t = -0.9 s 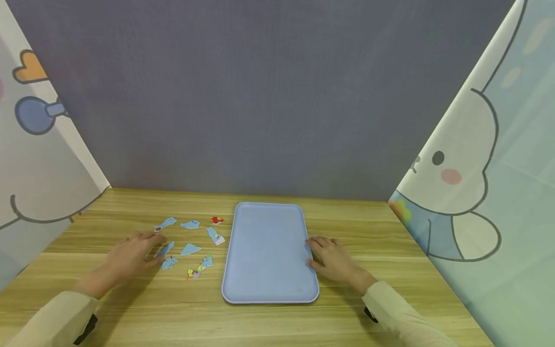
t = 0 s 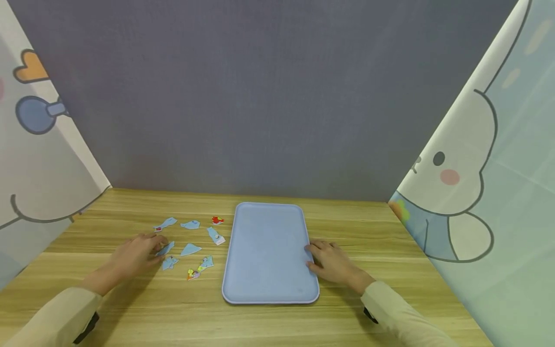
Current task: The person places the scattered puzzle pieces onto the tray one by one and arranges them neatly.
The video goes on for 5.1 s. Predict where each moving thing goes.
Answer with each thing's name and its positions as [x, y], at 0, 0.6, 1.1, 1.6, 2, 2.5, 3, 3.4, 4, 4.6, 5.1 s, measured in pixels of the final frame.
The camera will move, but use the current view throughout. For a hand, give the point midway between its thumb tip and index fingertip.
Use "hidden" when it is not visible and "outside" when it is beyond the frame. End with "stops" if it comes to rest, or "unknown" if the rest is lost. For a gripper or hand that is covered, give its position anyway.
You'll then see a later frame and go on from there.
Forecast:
narrow light blue puzzle piece: [166, 249] [167, 248] [167, 248] [169, 244] [177, 240] [191, 239] [208, 240] [226, 238] [241, 229] [244, 220] [248, 218]
left hand: [158, 257] [158, 256] [157, 255] [158, 253] [167, 249] [181, 248] [202, 248] [219, 245] [234, 235] [239, 224] [242, 221]

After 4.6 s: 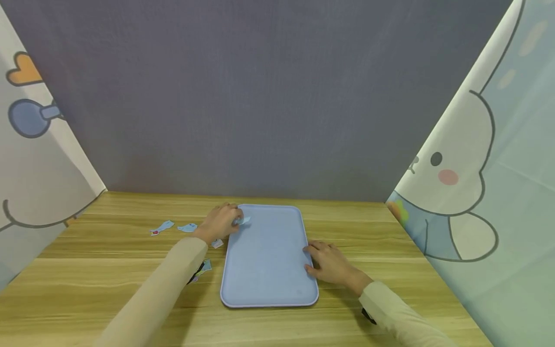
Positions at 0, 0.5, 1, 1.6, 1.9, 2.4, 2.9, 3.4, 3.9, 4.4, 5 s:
left hand: [237, 226] [240, 223] [242, 223] [242, 222] [242, 222] [237, 225] [228, 230] [218, 237] [207, 245] stops

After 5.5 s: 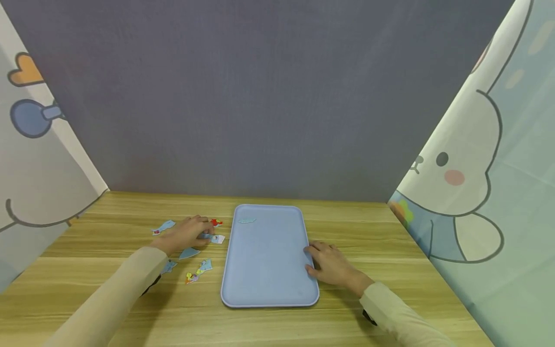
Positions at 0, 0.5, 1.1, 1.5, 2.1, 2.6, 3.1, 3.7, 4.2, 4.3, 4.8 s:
blue and white puzzle piece: [214, 238] [215, 238] [219, 231] [228, 231] [246, 231] [260, 228] [270, 221] [276, 217] stops
left hand: [206, 245] [204, 245] [209, 237] [217, 237] [237, 237] [252, 234] [262, 225] [271, 221] stops

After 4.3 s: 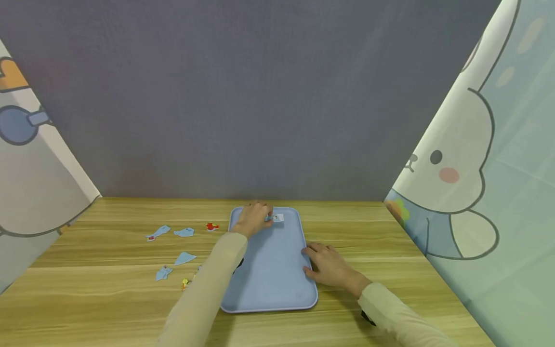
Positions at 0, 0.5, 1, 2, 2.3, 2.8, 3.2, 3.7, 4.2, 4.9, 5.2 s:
left hand: [269, 222] [271, 222] [271, 225] [271, 223] [268, 222] [254, 221] [244, 223] [229, 225] [217, 227] [209, 230] [209, 231]

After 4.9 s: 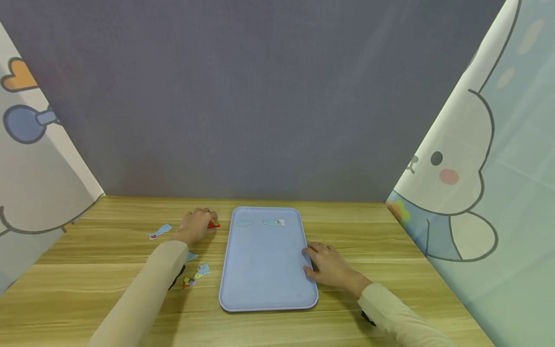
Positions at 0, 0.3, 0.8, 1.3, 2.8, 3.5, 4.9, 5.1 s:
red puzzle piece: [213, 226] [213, 225] [213, 226] [213, 226] [224, 229] [239, 231] stops
left hand: [211, 229] [210, 230] [210, 231] [210, 232] [220, 235] [237, 237] stops

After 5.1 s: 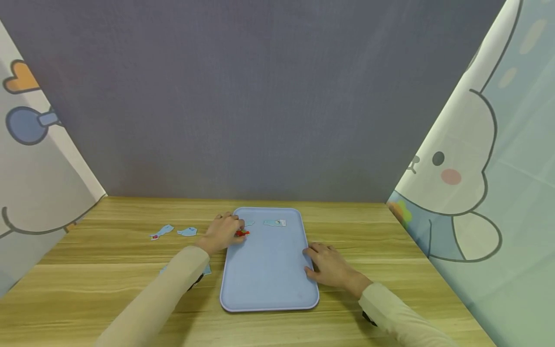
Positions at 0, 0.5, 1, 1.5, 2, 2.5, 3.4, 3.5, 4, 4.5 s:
left hand: [241, 239] [236, 241] [228, 248] [221, 256] [210, 267] [203, 276] stops

